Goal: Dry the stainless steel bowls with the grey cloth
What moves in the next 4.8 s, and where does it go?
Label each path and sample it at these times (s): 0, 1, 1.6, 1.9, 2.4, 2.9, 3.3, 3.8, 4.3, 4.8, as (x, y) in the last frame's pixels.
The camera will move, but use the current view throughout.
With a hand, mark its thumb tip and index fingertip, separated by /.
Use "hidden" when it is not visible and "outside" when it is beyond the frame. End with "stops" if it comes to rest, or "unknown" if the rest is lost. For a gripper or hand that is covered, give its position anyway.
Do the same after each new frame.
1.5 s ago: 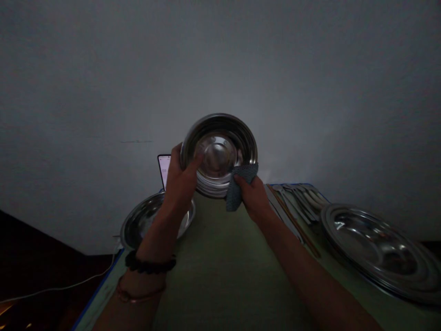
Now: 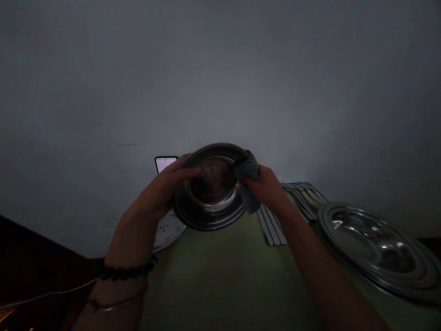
stainless steel bowl: (213, 186) (203, 158) (203, 167) (205, 168) (224, 177) (237, 181) (231, 179) (223, 173) (238, 183) (241, 184)
grey cloth: (248, 179) (251, 170) (246, 162) (262, 161) (220, 182) (238, 174) (214, 187) (241, 177) (231, 180) (241, 182)
left hand: (202, 169)/(207, 159) (181, 150)/(180, 142) (185, 150)/(185, 146) (187, 150)/(187, 148) (205, 154)/(209, 153) (217, 156)/(221, 153) (199, 150)/(224, 162) (199, 150)/(209, 149) (209, 154)/(227, 164) (214, 155)/(232, 159)
right hand: (241, 176)/(241, 174) (251, 161)/(247, 164) (257, 167)/(258, 160) (277, 154)/(267, 148) (228, 176)/(223, 166) (221, 183)/(231, 160) (219, 176)/(199, 173) (233, 190)/(230, 172) (212, 190)/(211, 169) (220, 181)/(228, 161)

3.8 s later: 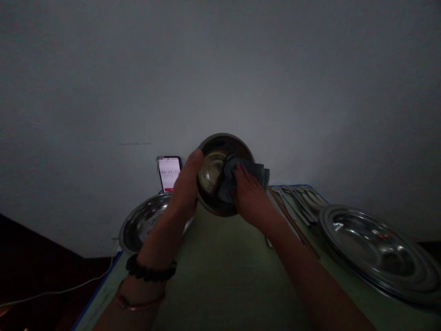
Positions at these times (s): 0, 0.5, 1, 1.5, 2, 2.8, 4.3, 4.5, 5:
stainless steel bowl: (225, 175) (239, 184) (242, 186) (215, 171) (213, 169) (209, 165) (234, 195) (236, 220) (241, 204)
grey cloth: (242, 178) (232, 181) (242, 183) (212, 197) (242, 180) (215, 195) (250, 177) (239, 183) (254, 164)
left hand: (202, 152)/(211, 150) (211, 156)/(228, 165) (216, 156)/(233, 161) (187, 144)/(201, 158) unknown
right hand: (234, 191)/(231, 173) (214, 191)/(212, 170) (221, 182)/(229, 163) (208, 206)/(198, 186) (226, 186)/(231, 164) (210, 207)/(204, 192) (247, 174)/(253, 173) (239, 177)/(243, 173) (251, 165)/(264, 161)

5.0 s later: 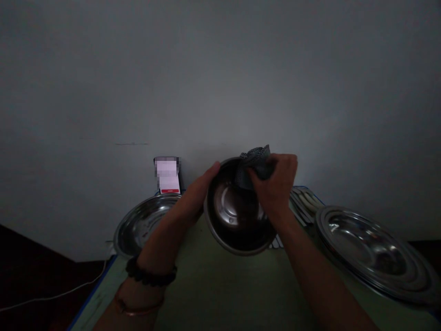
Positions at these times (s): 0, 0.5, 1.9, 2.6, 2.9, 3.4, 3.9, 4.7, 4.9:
stainless steel bowl: (241, 206) (243, 204) hidden (224, 161) (220, 173) (230, 202) (224, 186) (217, 168) (223, 197)
grey cloth: (254, 166) (248, 176) (208, 199) (278, 169) (270, 174) (253, 183) (267, 173) (264, 171) (260, 176)
right hand: (251, 167)/(264, 163) (235, 180)/(233, 173) (210, 214)/(191, 208) (272, 180)/(260, 181) (269, 176)/(257, 185) (252, 179)/(250, 191) (262, 163)/(256, 171) (265, 168)/(258, 167) (258, 171)/(253, 180)

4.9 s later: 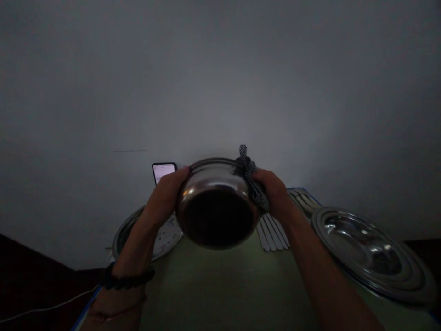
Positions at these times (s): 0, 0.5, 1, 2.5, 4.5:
stainless steel bowl: (218, 202) (221, 174) (218, 199) (220, 197) (202, 177)
grey cloth: (253, 180) (267, 176) hidden hidden (238, 168)
left hand: (190, 167)/(193, 188) (177, 161)/(188, 175) (190, 165)/(195, 181) (192, 165)/(197, 181) (164, 161)/(171, 165)
right hand: (251, 176)/(247, 184) (268, 166)/(259, 173) unknown

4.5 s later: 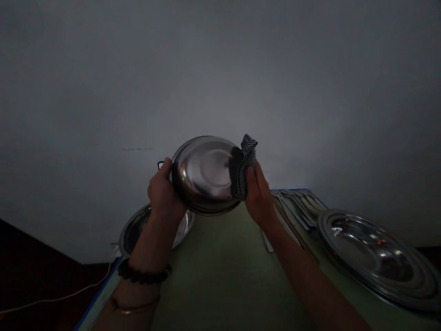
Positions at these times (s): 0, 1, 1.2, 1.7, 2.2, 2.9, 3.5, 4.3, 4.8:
stainless steel bowl: (208, 176) (235, 185) (209, 176) (234, 190) (220, 178) (228, 183) (202, 161) (234, 178) (221, 174)
grey cloth: (245, 167) (258, 160) (245, 167) (250, 170) (241, 168) (237, 170) (252, 166) (247, 171) (254, 162)
left hand: (171, 159)/(178, 163) (214, 160)/(214, 193) (173, 152)/(187, 159) (223, 163)/(225, 189) (198, 153)/(207, 182) (218, 162)/(220, 189) (152, 143)/(183, 143) (226, 168)/(220, 193) (192, 152)/(192, 186)
right hand: (248, 169)/(245, 150) (261, 162)/(249, 156) (250, 171)/(247, 153) (254, 170)/(248, 151) (238, 178)/(246, 145) (234, 178)/(238, 150) (255, 168)/(248, 156) (251, 167)/(249, 149) (257, 165)/(254, 149)

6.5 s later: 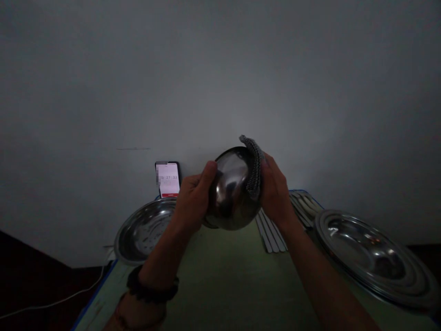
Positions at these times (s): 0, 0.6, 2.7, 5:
stainless steel bowl: (233, 188) (226, 190) hidden (221, 175)
grey cloth: (254, 167) (241, 174) (235, 177) (232, 176)
right hand: (258, 165)/(248, 150) (245, 176)/(242, 155) (231, 191)/(235, 161) (228, 193)/(235, 158)

